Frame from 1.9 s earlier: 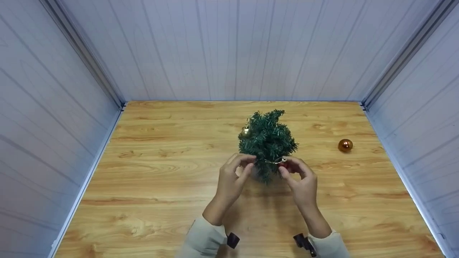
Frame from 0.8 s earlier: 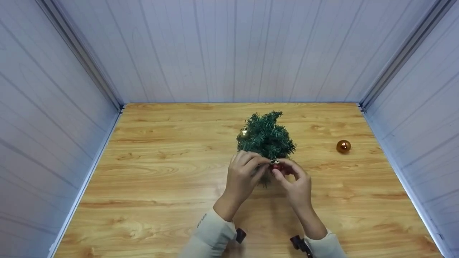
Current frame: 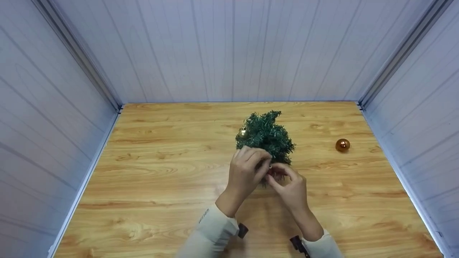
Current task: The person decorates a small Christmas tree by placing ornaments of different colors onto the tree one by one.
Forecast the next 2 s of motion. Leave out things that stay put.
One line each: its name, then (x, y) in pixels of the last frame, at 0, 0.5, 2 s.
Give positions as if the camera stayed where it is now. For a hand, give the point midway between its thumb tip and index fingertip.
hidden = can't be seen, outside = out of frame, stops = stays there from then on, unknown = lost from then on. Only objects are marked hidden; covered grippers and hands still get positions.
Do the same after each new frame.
left hand: (267, 155) (269, 152) (267, 144)
right hand: (266, 169) (270, 162) (276, 147)

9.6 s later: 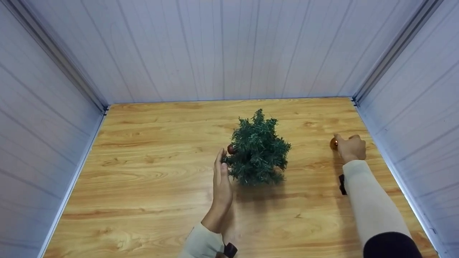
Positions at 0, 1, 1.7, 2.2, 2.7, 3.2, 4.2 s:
shiny orange-gold ball ornament: (336, 143) (337, 144) (337, 147) (337, 150) (335, 150) stops
right hand: (340, 134) (335, 141) (335, 145) (334, 147) (332, 146) (330, 148) (329, 149)

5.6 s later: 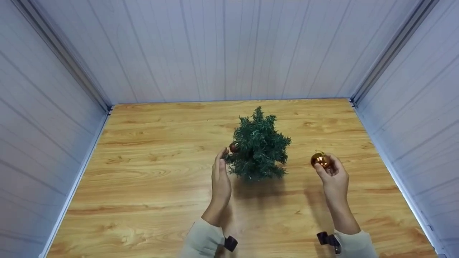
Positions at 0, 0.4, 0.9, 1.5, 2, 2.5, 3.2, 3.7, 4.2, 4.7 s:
shiny orange-gold ball ornament: (320, 161) (313, 163) (305, 165) (296, 167) (289, 169) (284, 170) (280, 170) (277, 170) stops
left hand: (222, 152) (222, 151) (223, 151) (225, 153) (226, 154) (225, 153) (229, 154) (259, 164) (266, 167) (263, 164)
right hand: (317, 158) (311, 159) (304, 161) (295, 163) (288, 164) (282, 165) (276, 165) (272, 166) (270, 168) (270, 169)

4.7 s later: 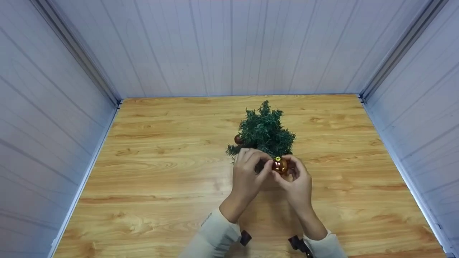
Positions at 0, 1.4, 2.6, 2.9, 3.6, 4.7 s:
shiny orange-gold ball ornament: (280, 166) (281, 168) (286, 163) (289, 163) (292, 158) (293, 153)
left hand: (269, 158) (271, 148) (287, 142) (288, 141) (287, 137) (284, 132)
right hand: (275, 163) (277, 165) (286, 154) (289, 146) (293, 139) (293, 133)

